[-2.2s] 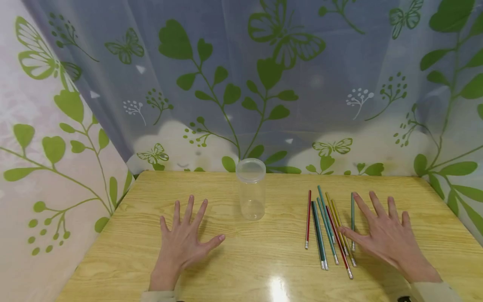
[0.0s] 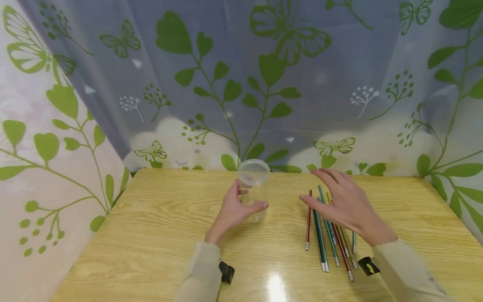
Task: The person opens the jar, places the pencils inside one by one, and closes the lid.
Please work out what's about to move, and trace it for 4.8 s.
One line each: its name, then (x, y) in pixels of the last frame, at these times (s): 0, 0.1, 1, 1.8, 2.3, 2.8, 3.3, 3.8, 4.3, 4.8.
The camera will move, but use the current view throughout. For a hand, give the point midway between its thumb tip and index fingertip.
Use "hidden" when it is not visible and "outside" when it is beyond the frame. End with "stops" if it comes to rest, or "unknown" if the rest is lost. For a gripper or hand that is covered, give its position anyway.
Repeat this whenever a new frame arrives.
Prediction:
round translucent jar lid: (254, 171) (256, 173) (260, 176) (258, 176) (259, 176) stops
left hand: (259, 190) (262, 191) (265, 195) stops
right hand: (303, 182) (299, 182) (267, 176) (256, 177) (253, 176) (253, 176) (253, 175) (253, 176) stops

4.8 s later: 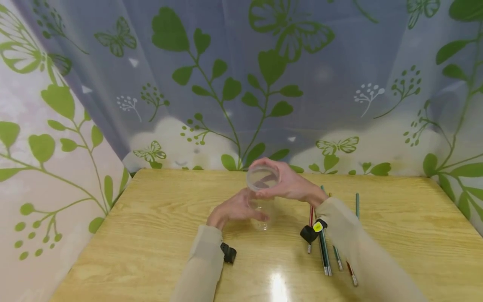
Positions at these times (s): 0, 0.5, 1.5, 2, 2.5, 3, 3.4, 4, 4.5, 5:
left hand: (268, 199) (269, 199) (270, 201) (267, 197) (259, 193) stops
right hand: (253, 180) (262, 174) (258, 180) (259, 175) (259, 172) (257, 175) stops

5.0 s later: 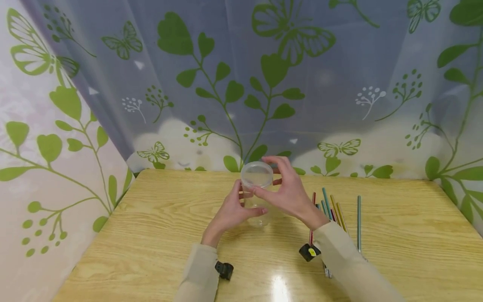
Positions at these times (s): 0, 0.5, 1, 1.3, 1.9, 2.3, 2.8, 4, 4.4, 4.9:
clear plastic jar: (257, 199) (256, 198) (256, 198) (256, 198) (256, 197) (256, 196) (252, 192) stops
round translucent jar lid: (257, 174) (256, 173) (256, 172) (256, 172) (257, 172) (256, 170) (262, 167) (275, 183) (282, 192) (289, 217)
left hand: (259, 192) (258, 192) (259, 192) (259, 193) (258, 191) (258, 192) (255, 191) (251, 183) stops
right hand: (256, 173) (255, 176) (253, 176) (252, 176) (253, 176) (254, 176) (259, 173) (271, 187) (279, 197) (285, 222)

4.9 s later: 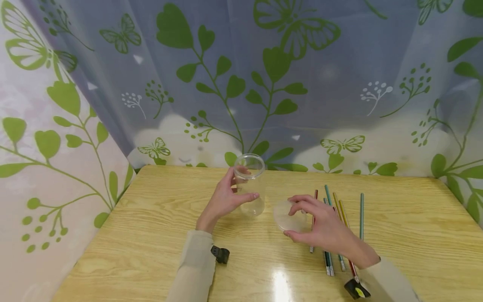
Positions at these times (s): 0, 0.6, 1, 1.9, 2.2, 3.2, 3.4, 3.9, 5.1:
round translucent jar lid: (291, 216) (285, 242) (281, 246) stops
right hand: (287, 220) (282, 244) (277, 248) (272, 248) (283, 230) (332, 200) (341, 198) (356, 200) (352, 201)

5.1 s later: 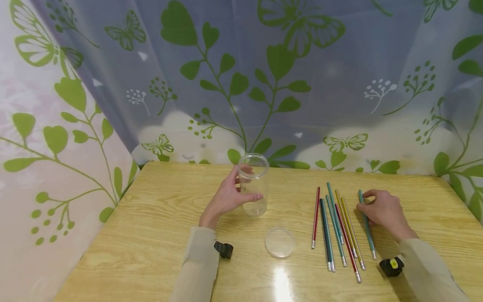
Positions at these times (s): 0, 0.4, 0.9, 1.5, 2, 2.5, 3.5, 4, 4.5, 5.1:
teal pencil: (367, 224) (367, 220) (364, 210) (359, 196) (353, 182) (352, 173) (336, 148) (320, 144) (310, 141) (292, 145)
right hand: (354, 199) (355, 192) (358, 179) (361, 166) (360, 159) (364, 148) (359, 127) (345, 124) (336, 121) (313, 124)

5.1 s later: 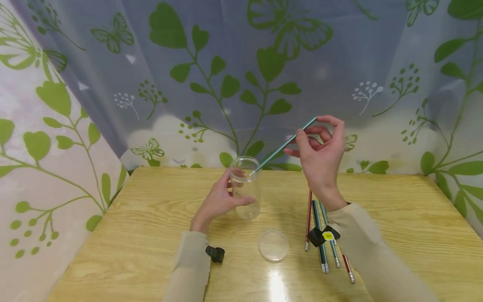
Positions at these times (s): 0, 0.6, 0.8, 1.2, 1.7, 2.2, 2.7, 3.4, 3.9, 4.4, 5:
teal pencil: (283, 147) (268, 155) (262, 161) (257, 168) (250, 180) (248, 186) stops
right hand: (303, 126) (282, 134) (275, 138) (266, 144) (253, 156) (247, 166) (246, 165) (271, 157) (293, 163) (317, 182) (329, 194)

